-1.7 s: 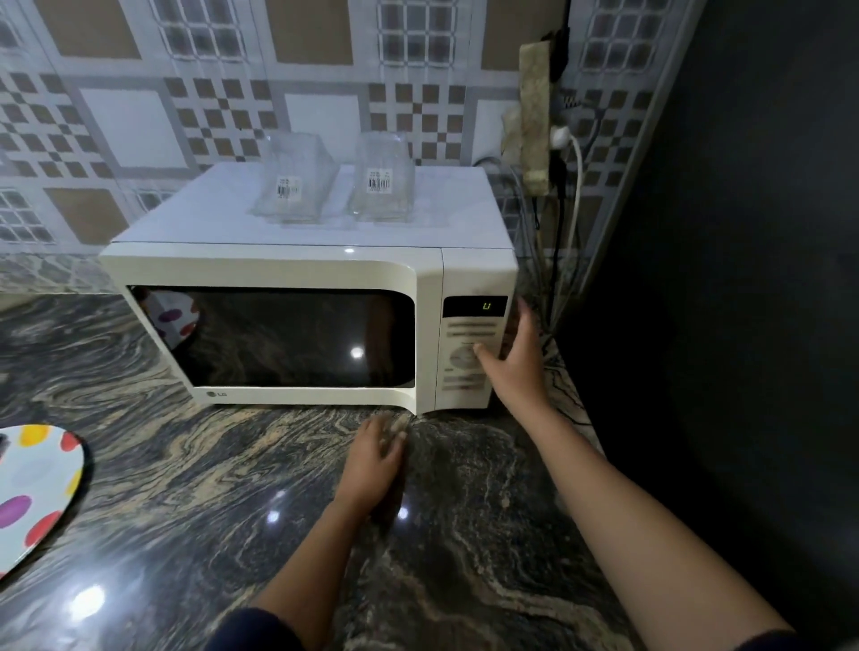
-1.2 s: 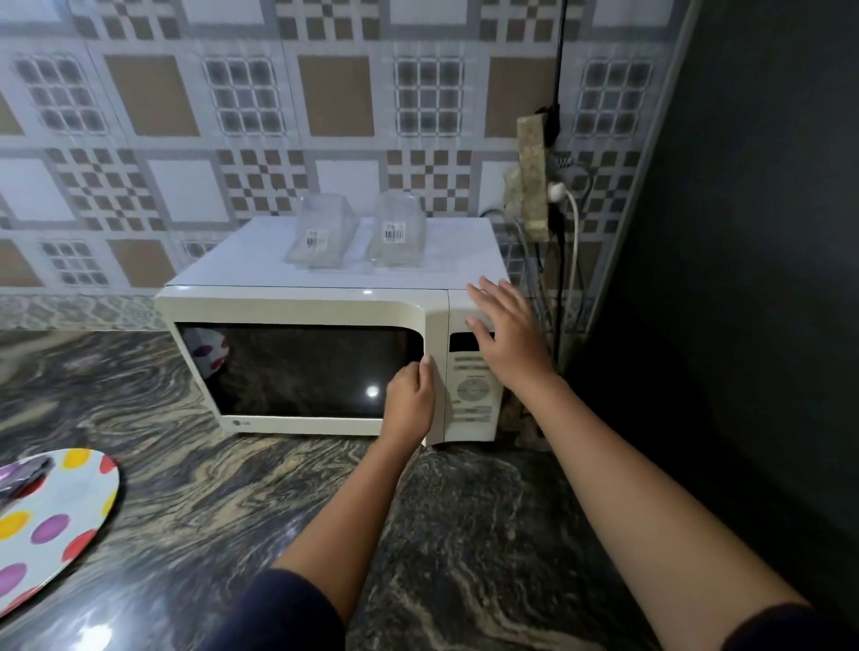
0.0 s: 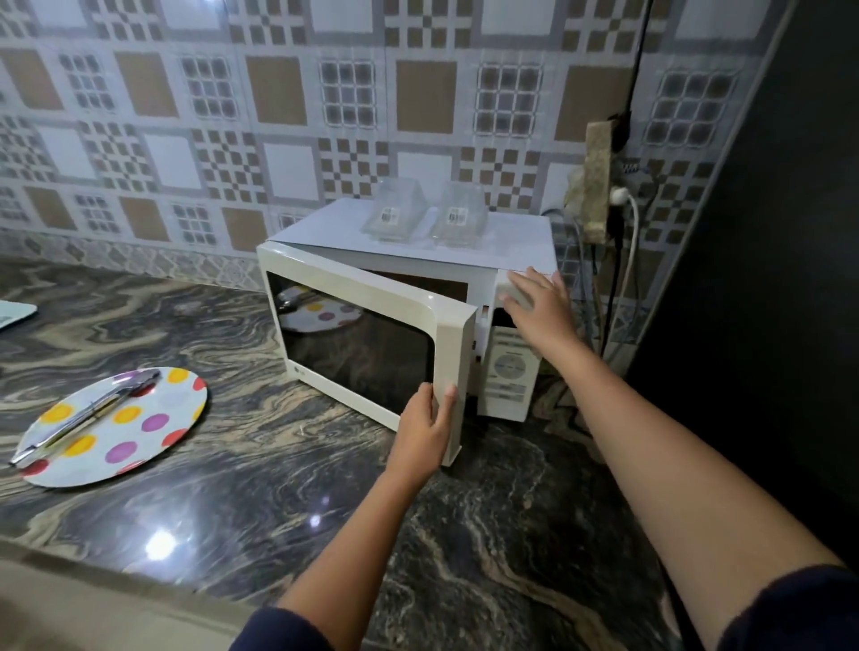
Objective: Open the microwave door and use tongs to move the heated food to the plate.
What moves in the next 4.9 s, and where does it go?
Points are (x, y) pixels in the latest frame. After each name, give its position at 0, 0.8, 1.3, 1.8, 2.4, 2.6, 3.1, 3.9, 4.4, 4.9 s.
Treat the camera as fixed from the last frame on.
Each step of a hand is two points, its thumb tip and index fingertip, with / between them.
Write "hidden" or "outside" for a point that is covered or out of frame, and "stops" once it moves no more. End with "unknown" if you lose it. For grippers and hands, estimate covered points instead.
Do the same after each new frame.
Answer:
white microwave door with dark window: (360, 346) (231, 376) (178, 392) (145, 365) (146, 370) (153, 378) stops
polka-dot plate: (113, 427) (113, 427) (113, 427) (113, 427) (113, 427) (113, 427) (121, 427) (128, 452) (22, 495) outside
metal tongs: (83, 417) (83, 417) (83, 417) (83, 417) (83, 417) (83, 417) (83, 417) (67, 435) outside outside
left hand: (454, 389)/(447, 411) (226, 501)/(216, 449) (104, 502)/(116, 458) (35, 478)/(70, 441) (31, 474)/(73, 447) (7, 446)/(47, 431) (0, 411)/(28, 395) (23, 424)/(42, 407) outside outside
right hand: (504, 293)/(513, 270) (185, 436)/(215, 376) (56, 440)/(66, 384) outside/(1, 365) outside outside (98, 414)/(129, 394) (138, 448)/(166, 432) (35, 502)/(76, 470) outside

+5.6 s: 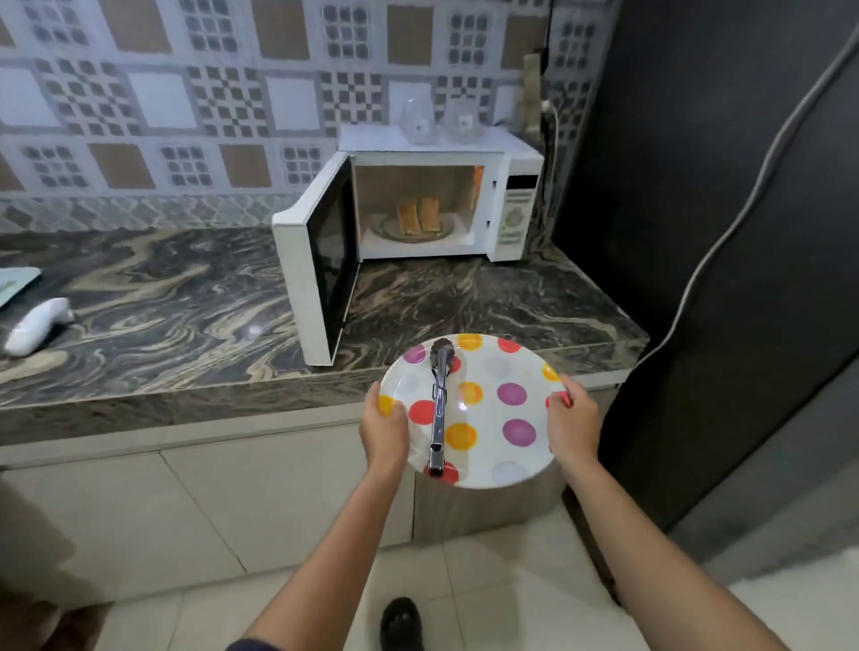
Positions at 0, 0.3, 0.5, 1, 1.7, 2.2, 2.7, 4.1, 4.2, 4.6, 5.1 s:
polka-dot plate: (472, 411) (494, 346) (484, 320) (450, 309) (446, 313) (449, 310) stops
metal tongs: (439, 407) (470, 331) (461, 306) (433, 298) (431, 303) (431, 303) (436, 292) (432, 259) (433, 260) (456, 261) (431, 244)
left hand: (396, 410)/(386, 380) (434, 333)/(431, 315) (430, 307)/(430, 293) (404, 301)/(403, 290) (401, 310)/(398, 303) (404, 310)/(395, 302) (414, 266)/(403, 280) (407, 215)/(415, 219) (409, 217)/(417, 222) (388, 258)/(392, 259) (392, 301)/(377, 293)
right hand: (559, 401)/(544, 378) (567, 329)/(561, 317) (546, 306)/(542, 299) (498, 291)/(498, 292) (494, 293)/(494, 296) (435, 280)/(442, 284) (439, 289)/(437, 294) (440, 255)/(440, 281) (442, 257)/(441, 281) (464, 267)/(465, 284) (431, 245)/(447, 258)

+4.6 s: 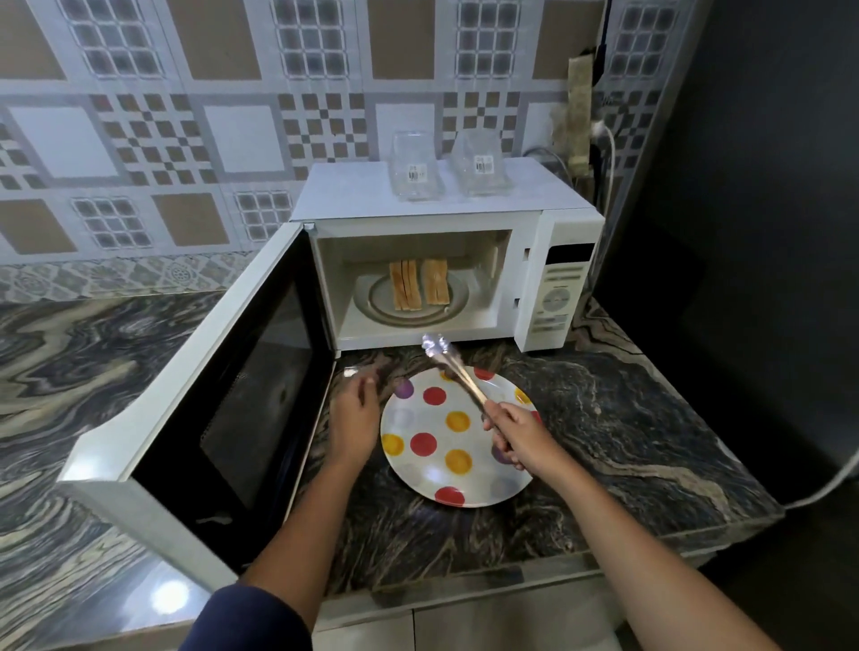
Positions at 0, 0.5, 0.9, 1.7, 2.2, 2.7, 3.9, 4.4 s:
metal tongs: (472, 387) (437, 342) (413, 313) (411, 311) (460, 403) (515, 456) (446, 342) (441, 310)
sandwich wedge: (405, 285) (405, 285) (405, 285) (406, 290) (452, 360) (507, 412) (509, 419) (509, 419)
left hand: (369, 381)/(375, 375) (375, 444)/(359, 412) (376, 441)/(360, 408) (375, 439)/(361, 407) (378, 464)/(361, 435) (378, 482)/(362, 450) (375, 450)/(363, 424) (376, 437)/(364, 409)
right hand: (485, 399)/(486, 427) (436, 349)/(461, 361) (406, 321)/(421, 328) (404, 320)/(420, 325) (456, 415)/(483, 412) (514, 479)/(546, 476) (437, 353)/(468, 352) (437, 313)/(454, 313)

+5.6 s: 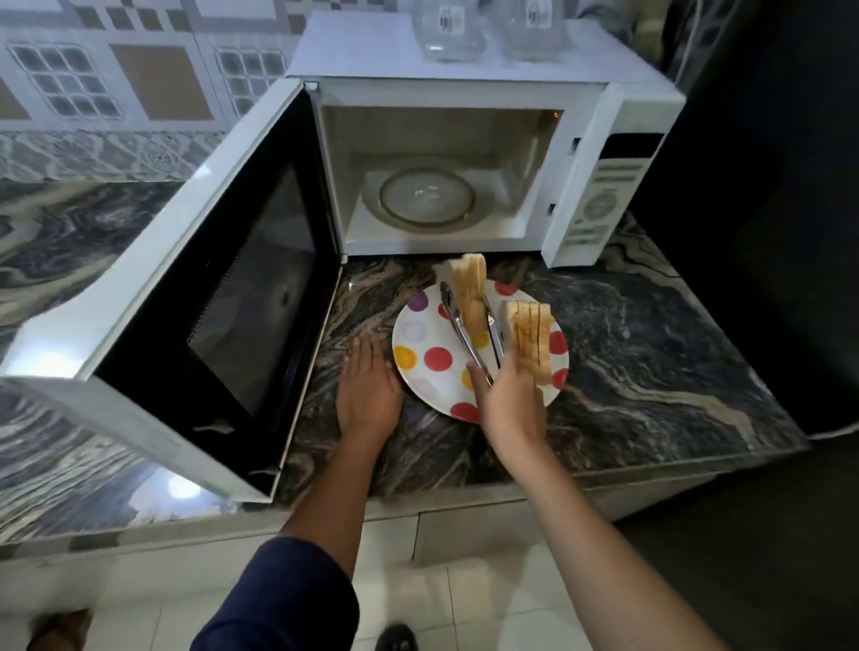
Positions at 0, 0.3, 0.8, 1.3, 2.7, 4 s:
metal tongs: (479, 345) (498, 388) (496, 390) (507, 438) (488, 271) (437, 342)
sandwich wedge: (468, 293) (489, 338) stops
left hand: (386, 360)/(369, 331) (386, 382)/(368, 353) (385, 409)/(370, 377) (392, 436)/(393, 430) (453, 216)/(464, 239) (382, 352)/(372, 333)
right hand: (475, 357)/(507, 338) (492, 409)/(516, 411) (487, 409)/(515, 412) (505, 478)/(534, 481) (532, 333)/(528, 287) (433, 340)/(431, 346)

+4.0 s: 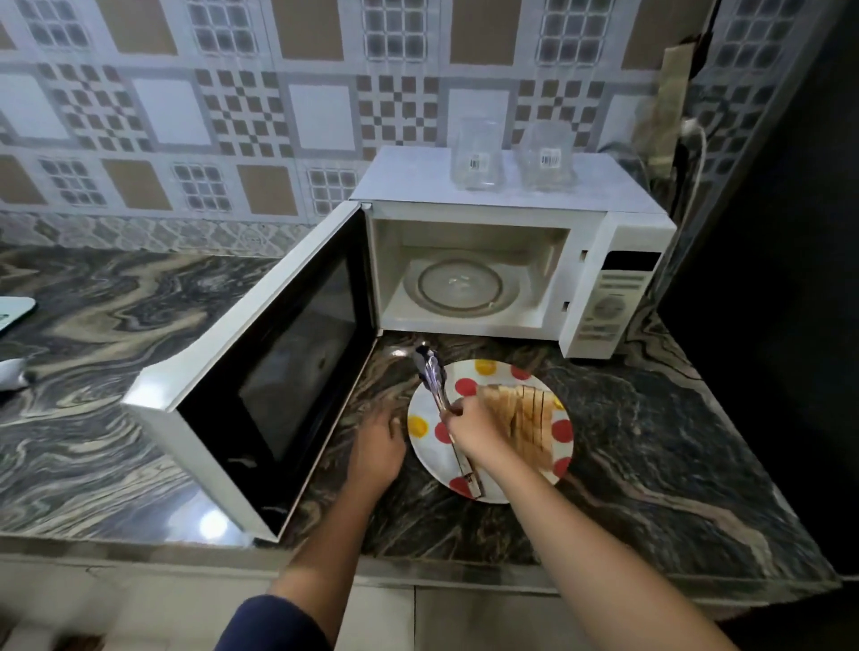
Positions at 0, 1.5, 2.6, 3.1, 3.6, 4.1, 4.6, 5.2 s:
polka-dot plate: (489, 431) (490, 430) (497, 430) (483, 501) outside outside outside (117, 439)
metal tongs: (447, 416) (449, 428) (450, 435) (440, 506) outside outside outside (90, 446)
sandwich wedge: (533, 425) (533, 425) (541, 421) (537, 485) outside outside (74, 586) (179, 428)
sandwich wedge: (498, 409) (498, 409) (501, 422) (488, 488) outside outside (4, 624) (137, 429)
left hand: (396, 420)/(392, 401) (400, 408)/(397, 411) (419, 421)/(404, 398) (392, 495)/(374, 461) outside outside outside (33, 435)/(37, 405)
right hand: (441, 414)/(440, 420) (573, 416)/(577, 406) (569, 403)/(564, 387) (569, 462)/(562, 439) outside/(480, 635) outside (145, 525)/(149, 494) (221, 410)/(224, 388)

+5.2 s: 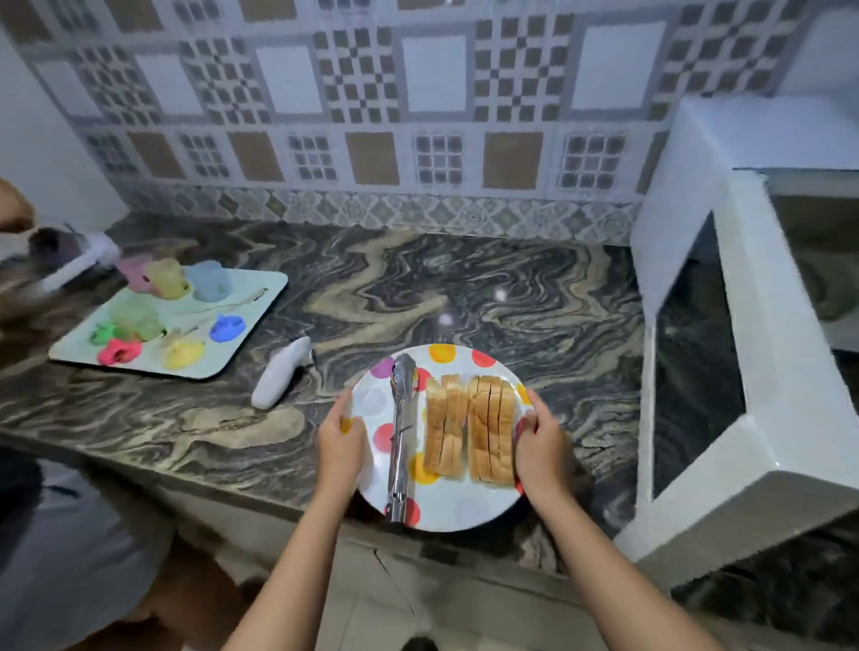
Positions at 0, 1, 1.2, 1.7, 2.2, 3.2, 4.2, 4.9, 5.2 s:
white microwave door with dark window: (725, 376) (725, 376) (725, 376) (725, 376) (725, 376) (786, 378) (809, 290) (801, 286) (794, 286)
polka-dot plate: (438, 436) (502, 410) (504, 411) (504, 405) (505, 387) (479, 370) stops
metal tongs: (400, 438) (460, 391) (463, 392) (465, 390) (467, 364) (467, 364) (467, 364) (467, 364) hidden
sandwich wedge: (491, 430) (536, 393) (539, 393) (537, 391) (536, 379) stops
sandwich wedge: (446, 425) (497, 384) (499, 385) (498, 383) (498, 373) (498, 373) (498, 373) (498, 373) hidden
left hand: (354, 422)/(346, 389) (420, 364)/(422, 341) (420, 370)/(422, 346) (415, 373)/(419, 352) (421, 366)/(438, 342) outside outside outside outside
right hand: (531, 415)/(522, 388) (572, 385)/(569, 379) (575, 391)/(569, 382) (568, 399)/(572, 385) (553, 429)/(561, 411) outside outside outside outside

